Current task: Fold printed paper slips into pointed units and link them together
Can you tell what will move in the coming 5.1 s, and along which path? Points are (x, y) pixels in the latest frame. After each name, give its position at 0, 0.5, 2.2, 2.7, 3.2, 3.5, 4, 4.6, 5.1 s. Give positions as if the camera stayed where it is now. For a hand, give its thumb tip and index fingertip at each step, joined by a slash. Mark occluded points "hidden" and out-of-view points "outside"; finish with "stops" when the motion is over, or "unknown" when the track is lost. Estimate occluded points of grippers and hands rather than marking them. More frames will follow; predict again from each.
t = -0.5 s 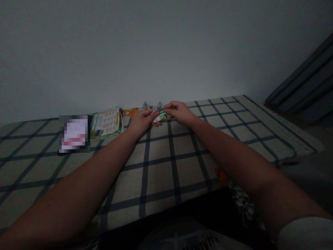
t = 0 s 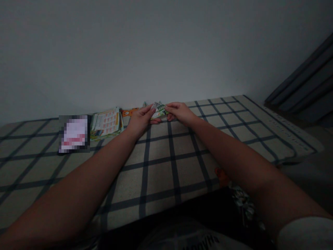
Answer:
green and white printed paper slip: (159, 110) (159, 106) (162, 120) (159, 115) (159, 114) (159, 114) (159, 116) (157, 110) (157, 114)
left hand: (158, 108)/(159, 107) (156, 107)/(157, 108) (164, 119)/(164, 118) (162, 114)/(160, 114) (160, 112)/(157, 113) (159, 112)/(156, 114) (161, 115)/(152, 117) (158, 109)/(151, 110) (162, 116)/(159, 117)

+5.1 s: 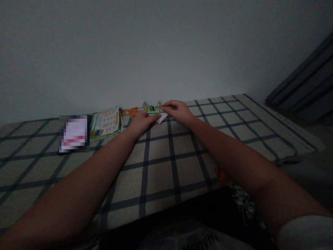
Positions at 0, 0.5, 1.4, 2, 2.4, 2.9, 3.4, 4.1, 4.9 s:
left hand: (162, 116)/(158, 116) (161, 115)/(158, 114) (161, 114)/(159, 110) (159, 109)/(158, 110) (158, 109)/(158, 110) (159, 110)/(158, 110) (161, 112)/(160, 113) (161, 112)/(159, 113) (152, 104)/(153, 109)
right hand: (161, 109)/(161, 108) (160, 112)/(155, 108) (161, 113)/(156, 112) (161, 106)/(161, 101) (162, 109)/(162, 111) (162, 110)/(162, 111) (160, 111)/(163, 112) (160, 112)/(163, 114) (161, 108)/(160, 108)

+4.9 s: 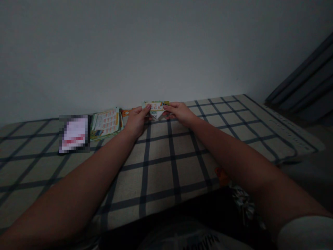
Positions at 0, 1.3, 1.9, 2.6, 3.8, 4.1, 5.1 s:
left hand: (153, 105)/(153, 109) (150, 100)/(147, 113) (152, 108)/(150, 106) (154, 105)/(151, 110) (162, 116)/(159, 111) (162, 115)/(157, 112) (162, 113)/(159, 117)

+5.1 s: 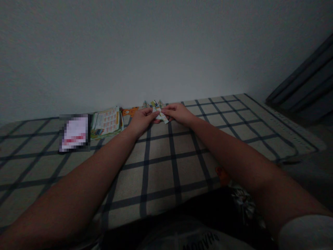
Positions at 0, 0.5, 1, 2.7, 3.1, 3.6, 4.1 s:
left hand: (162, 112)/(159, 116) (163, 114)/(157, 118) (163, 112)/(161, 116) (160, 109)/(159, 115) (158, 106)/(156, 113) (157, 106)/(154, 114) (157, 107)/(154, 108)

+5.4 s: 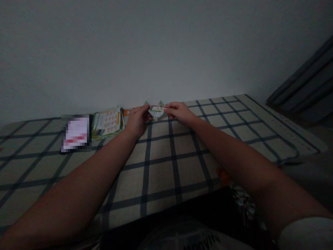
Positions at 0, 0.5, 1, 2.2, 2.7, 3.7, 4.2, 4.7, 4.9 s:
left hand: (150, 103)/(151, 109) (151, 102)/(151, 110) (157, 108)/(153, 109) unknown

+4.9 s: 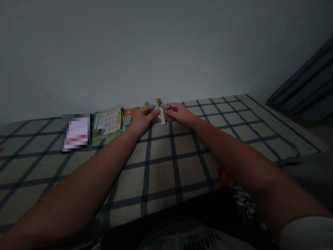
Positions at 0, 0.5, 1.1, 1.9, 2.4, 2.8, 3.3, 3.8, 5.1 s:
left hand: (163, 111)/(160, 111) (163, 112)/(161, 107) (165, 115)/(162, 109) (159, 114)/(160, 108) (158, 114)/(160, 108) (162, 110)/(161, 110) (163, 113)/(158, 104) (162, 110)/(159, 110) (162, 111)/(160, 115)

